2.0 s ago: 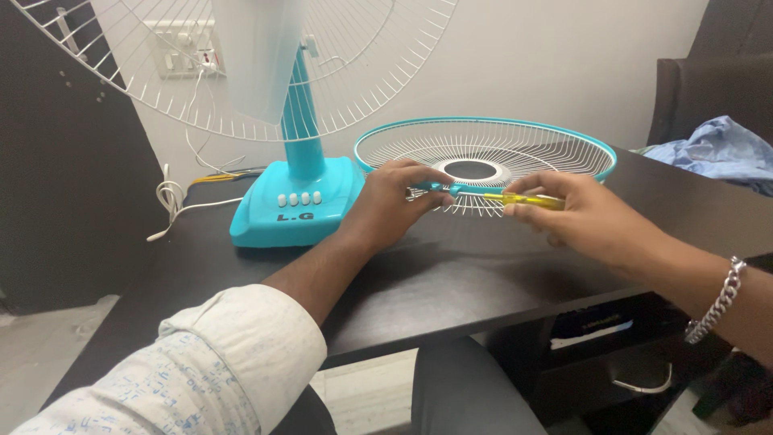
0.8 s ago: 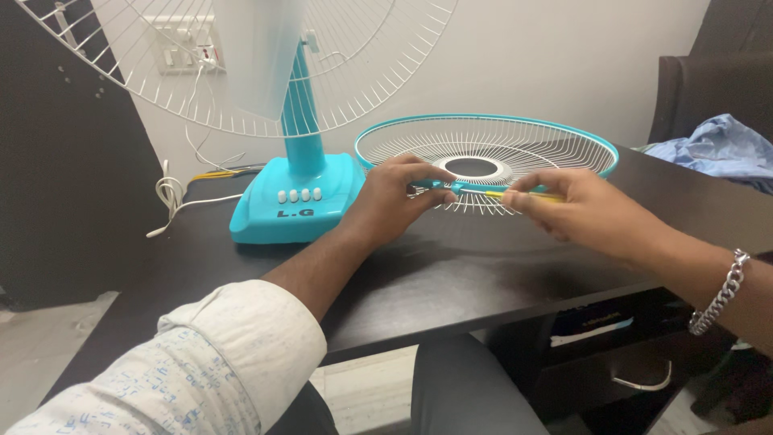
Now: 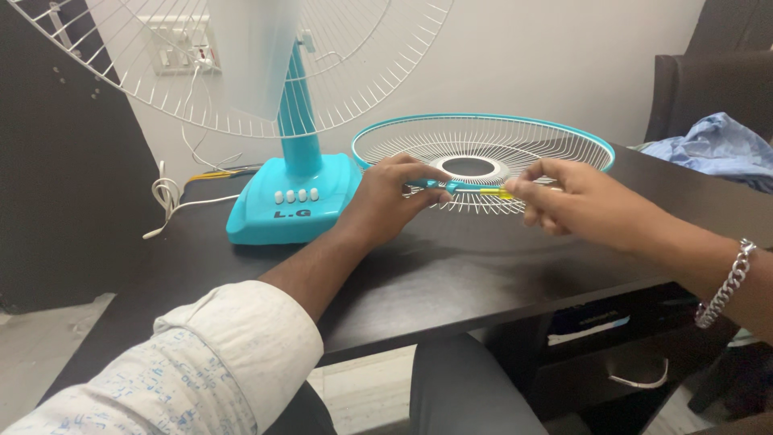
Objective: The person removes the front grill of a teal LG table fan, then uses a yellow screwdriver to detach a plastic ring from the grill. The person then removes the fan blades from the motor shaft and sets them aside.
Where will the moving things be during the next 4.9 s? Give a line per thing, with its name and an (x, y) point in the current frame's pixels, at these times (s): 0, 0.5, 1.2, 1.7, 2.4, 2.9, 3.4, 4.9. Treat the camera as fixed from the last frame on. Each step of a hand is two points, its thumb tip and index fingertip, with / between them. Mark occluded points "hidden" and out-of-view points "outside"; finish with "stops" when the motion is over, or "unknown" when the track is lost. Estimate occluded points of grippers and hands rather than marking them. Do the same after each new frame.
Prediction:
yellow screwdriver: (504, 193) (518, 184) (510, 194) (505, 197) (501, 196) (501, 188) (507, 198) (495, 196)
right hand: (513, 186)/(518, 202) (517, 189)/(512, 189) (516, 207)/(514, 204) (510, 191)/(508, 214) (512, 193)/(510, 214) (508, 191)/(502, 194) (506, 208)/(508, 207) (502, 193)/(502, 215)

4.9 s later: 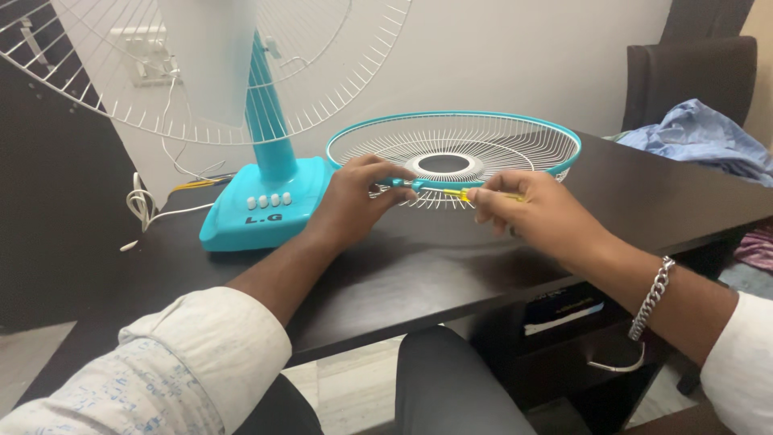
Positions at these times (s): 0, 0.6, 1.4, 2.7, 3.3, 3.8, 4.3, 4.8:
right hand: (471, 191)/(473, 213) (479, 177)/(476, 212) (475, 186)/(477, 195) (488, 187)/(478, 195) (485, 192)/(478, 202) (484, 190)/(476, 197) (489, 176)/(485, 192) (486, 184)/(484, 200)

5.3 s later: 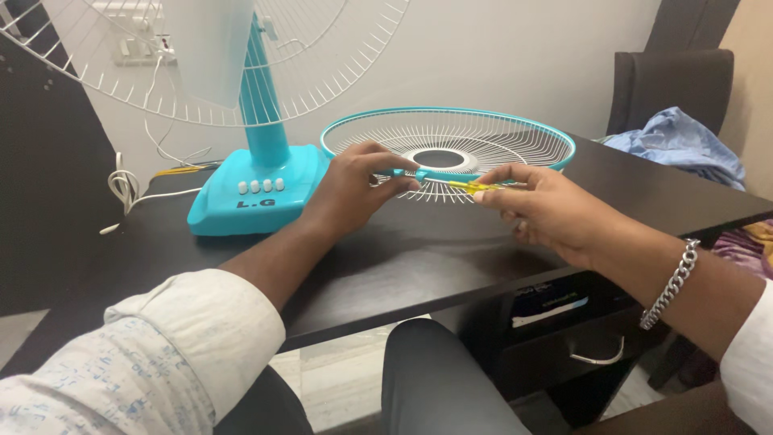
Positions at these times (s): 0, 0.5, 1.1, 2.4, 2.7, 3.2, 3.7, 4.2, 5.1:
yellow screwdriver: (477, 187) (485, 183) (486, 186) (490, 195) (475, 189) (484, 190) (495, 169) (494, 194) (508, 213)
teal plastic ring: (448, 109) (451, 111) (450, 111) (452, 110) (453, 111) (455, 132) stops
small metal screw: (415, 176) (415, 176) (415, 176) (415, 176) (415, 176) hidden hidden hidden (464, 238)
left hand: (417, 187)/(417, 169) (424, 188)/(423, 168) (423, 191)/(422, 171) (427, 193)/(425, 173) (428, 195)/(424, 174) (426, 190)/(416, 177) (432, 205)/(436, 193) (440, 216)/(443, 200) (428, 199)/(422, 194)
right hand: (479, 196)/(475, 196) (490, 190)/(482, 189) (485, 197)/(476, 192) (487, 184)/(478, 206) (484, 191)/(473, 194) (490, 183)/(486, 215) (463, 218)/(479, 173) (480, 222)/(503, 214) (495, 244)/(493, 229)

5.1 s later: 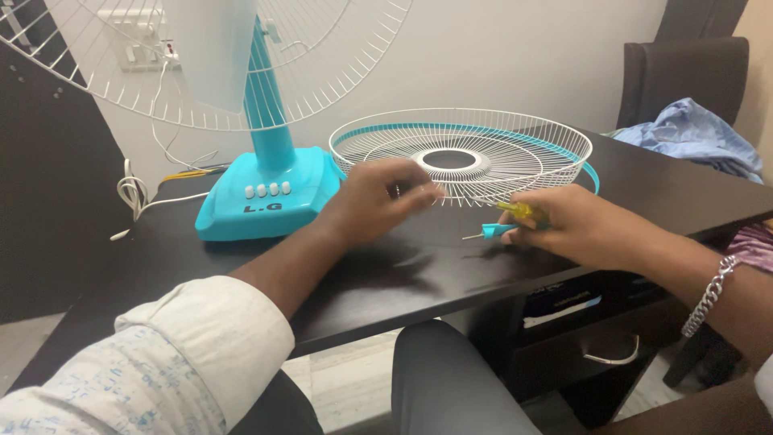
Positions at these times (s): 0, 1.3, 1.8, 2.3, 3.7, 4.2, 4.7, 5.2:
yellow screwdriver: (517, 210) (496, 181) (494, 173) (559, 175) (578, 174) (578, 172) (595, 149) (716, 181)
teal plastic ring: (465, 127) (463, 128) (477, 127) (512, 127) (519, 128) stops
white wire front fan grill: (455, 157) (455, 157) (463, 155) (513, 159) (527, 159) stops
small metal screw: (472, 237) (629, 257) stops
left hand: (435, 198)/(429, 192) (327, 195)/(320, 186) (364, 192)/(369, 162) (408, 189)/(416, 162) (392, 197)/(361, 203) (376, 213)/(381, 206) (377, 234)/(382, 216) (441, 214)/(437, 193)
right hand: (503, 242)/(502, 227) (478, 211)/(487, 200) (471, 204)/(499, 191) (529, 207)/(561, 204) (550, 209)/(582, 206) (547, 204)/(565, 193) (571, 164)/(582, 171) (683, 183)/(676, 209)

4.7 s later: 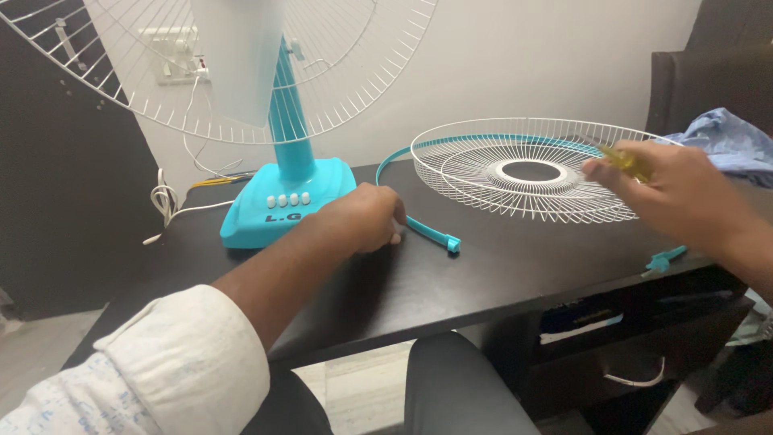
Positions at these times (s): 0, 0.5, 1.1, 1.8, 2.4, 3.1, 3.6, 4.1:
yellow screwdriver: (618, 158) (752, 193) (732, 261) (710, 241) (682, 243) (619, 236) (575, 235) (567, 243)
small metal screw: (646, 272) (646, 272) (646, 272) (639, 266) (633, 261) (567, 256) (546, 255) hidden
left hand: (392, 241)/(398, 222) (456, 222)/(453, 201) (614, 283)/(617, 262) (644, 268)/(655, 259) (622, 260)/(618, 242) (556, 249)/(558, 229) (516, 257)/(503, 214) (525, 266)/(539, 210)
right hand: (592, 173)/(604, 181) (715, 195)/(708, 221) (699, 268)/(687, 271) (681, 246)/(661, 266) (658, 245)/(647, 250) (587, 241)/(591, 258) (546, 241)/(556, 261) (541, 254)/(546, 258)

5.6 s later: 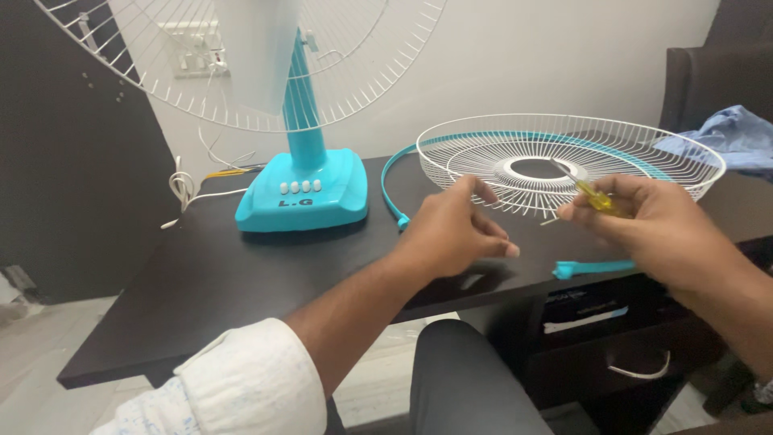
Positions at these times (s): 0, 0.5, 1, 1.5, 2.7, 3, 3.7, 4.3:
yellow screwdriver: (592, 196) (505, 162) (468, 172) (453, 186) (449, 188) (451, 189) stops
small metal screw: (550, 221) (459, 183) (426, 192) (421, 199) (430, 193) stops
left hand: (513, 252)/(490, 200) (426, 191)/(401, 151) (418, 201)/(382, 159) (412, 202)/(388, 164) (415, 196)/(395, 163) (414, 198)/(384, 161) (414, 199)/(386, 160) (420, 200)/(395, 161)
right hand: (568, 211)/(572, 213) (477, 176)/(485, 180) (441, 189)/(448, 185) (427, 203)/(433, 195) (427, 205)/(427, 207) stops

